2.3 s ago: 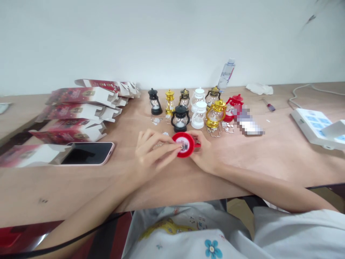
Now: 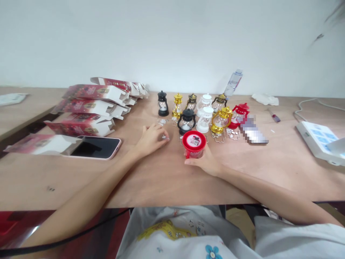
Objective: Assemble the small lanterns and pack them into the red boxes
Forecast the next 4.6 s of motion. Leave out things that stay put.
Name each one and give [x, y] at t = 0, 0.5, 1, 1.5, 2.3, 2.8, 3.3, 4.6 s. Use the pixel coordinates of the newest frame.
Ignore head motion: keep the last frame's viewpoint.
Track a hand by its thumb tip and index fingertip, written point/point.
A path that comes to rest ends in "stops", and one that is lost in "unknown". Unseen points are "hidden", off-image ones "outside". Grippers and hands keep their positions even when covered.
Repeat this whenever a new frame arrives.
red mini lantern: [194, 144] [192, 148] [187, 151] [186, 150] [188, 151] [189, 148] [189, 150] [189, 154]
white battery cover: [164, 137] [169, 137] [178, 136] [177, 141] [181, 147] [184, 147] [185, 149] [186, 155]
left hand: [169, 139]/[167, 139] [168, 129]/[165, 128] [178, 143]/[175, 133] [179, 143]/[176, 139] [182, 145]/[181, 144] [183, 147]/[182, 145] [184, 148]/[183, 146] [186, 154]/[186, 155]

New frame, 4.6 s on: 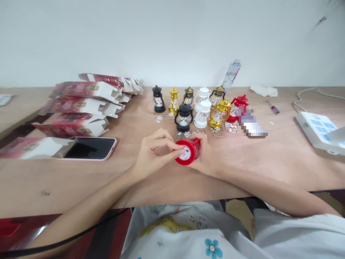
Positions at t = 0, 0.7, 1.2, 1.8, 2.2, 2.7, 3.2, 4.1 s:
left hand: [184, 151]/[183, 153] [185, 149]/[181, 152] [183, 147]/[182, 151] [184, 149]/[182, 152] [188, 156]/[184, 144] [190, 152]/[189, 146] [188, 152]/[189, 145] [168, 129]/[167, 129]

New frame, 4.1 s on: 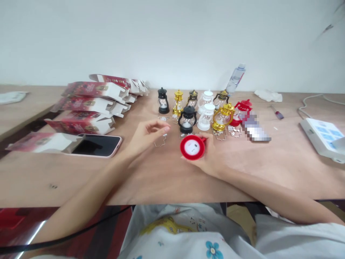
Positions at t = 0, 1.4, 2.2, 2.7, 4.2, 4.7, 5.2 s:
left hand: [172, 130]/[170, 130] [162, 136]/[165, 136] [158, 137]/[162, 138] [175, 138]/[177, 134] [184, 152]/[186, 152] [182, 149]/[183, 149] [181, 148]/[182, 150]
right hand: [183, 158]/[196, 139] [185, 155]/[194, 139] [184, 156]/[193, 139] [186, 150]/[195, 137] [189, 150]/[194, 139] [187, 150]/[195, 138] [190, 148]/[195, 138]

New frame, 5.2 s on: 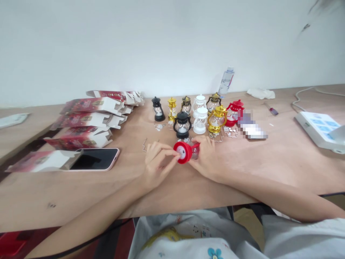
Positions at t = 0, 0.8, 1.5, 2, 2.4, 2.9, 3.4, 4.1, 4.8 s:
red mini lantern: [186, 152] [186, 152] [174, 140] [190, 144] [183, 147] [181, 151] [183, 153] [183, 153] [182, 160]
silver wire handle: [146, 145] [146, 145] hidden hidden hidden [160, 145] [159, 145] [159, 146] [158, 159]
left hand: [177, 155]/[178, 156] [179, 155]/[179, 158] [169, 144]/[166, 138] [163, 142]/[159, 139] [155, 143]/[155, 146] [157, 133]/[157, 134] [156, 132]/[157, 133] [155, 134]/[158, 134] [165, 144]/[169, 145]
right hand: [187, 153]/[191, 143] [186, 153]/[191, 143] [185, 160]/[202, 131] [187, 151]/[188, 140] [186, 153]/[186, 139] [188, 145]/[185, 145] [191, 143]/[186, 144] [191, 144]/[187, 145] [191, 152]/[184, 150]

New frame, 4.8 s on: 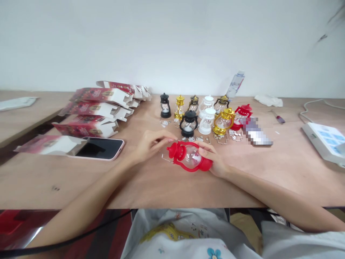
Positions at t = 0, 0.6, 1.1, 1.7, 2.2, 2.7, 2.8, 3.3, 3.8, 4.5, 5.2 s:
red mini lantern: [190, 156] [190, 156] [181, 158] [182, 155] stops
silver wire handle: [165, 153] [166, 153] [159, 141] [183, 158] stops
red cardboard box with white flaps: [50, 145] [50, 145] [50, 145] hidden hidden [125, 95] [154, 81] [175, 86] [182, 59] [184, 76] [183, 90]
left hand: [172, 140]/[175, 141] [172, 139]/[175, 141] [169, 127]/[168, 120] [96, 137]/[100, 128] unknown
right hand: [198, 150]/[190, 148] [198, 150]/[191, 147] [185, 170]/[180, 151] [184, 167]/[184, 146] [197, 164]/[192, 136] [194, 116]/[188, 102] [182, 101]/[177, 85] [181, 98]/[180, 93] [201, 77]/[193, 82] [206, 75]/[201, 70] [212, 83]/[202, 105]

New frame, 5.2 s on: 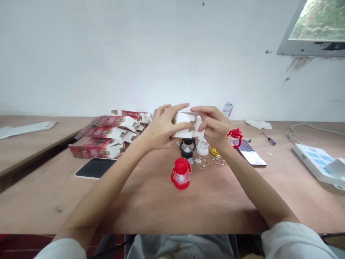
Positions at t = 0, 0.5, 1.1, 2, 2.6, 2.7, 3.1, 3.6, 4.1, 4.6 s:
red cardboard box with white flaps: [182, 124] [175, 118] [177, 118] [176, 111] [177, 111] [177, 113] [179, 115] [179, 118] [181, 121] [181, 123]
left hand: [185, 135]/[191, 126] [179, 128]/[180, 112] [182, 130]/[180, 109] [179, 125]/[178, 112] [178, 124]/[182, 113] [182, 125]/[180, 106] [179, 127]/[183, 120] [183, 131]/[186, 125] [184, 135]/[184, 119] [183, 138]/[182, 124]
right hand: [203, 118]/[197, 132] [189, 128]/[183, 120] [189, 122]/[190, 124] [191, 115]/[184, 116] [193, 113]/[186, 109] [193, 113]/[188, 109] [193, 110]/[193, 96] [187, 117]/[184, 110] [188, 119]/[187, 112] [183, 122]/[180, 106]

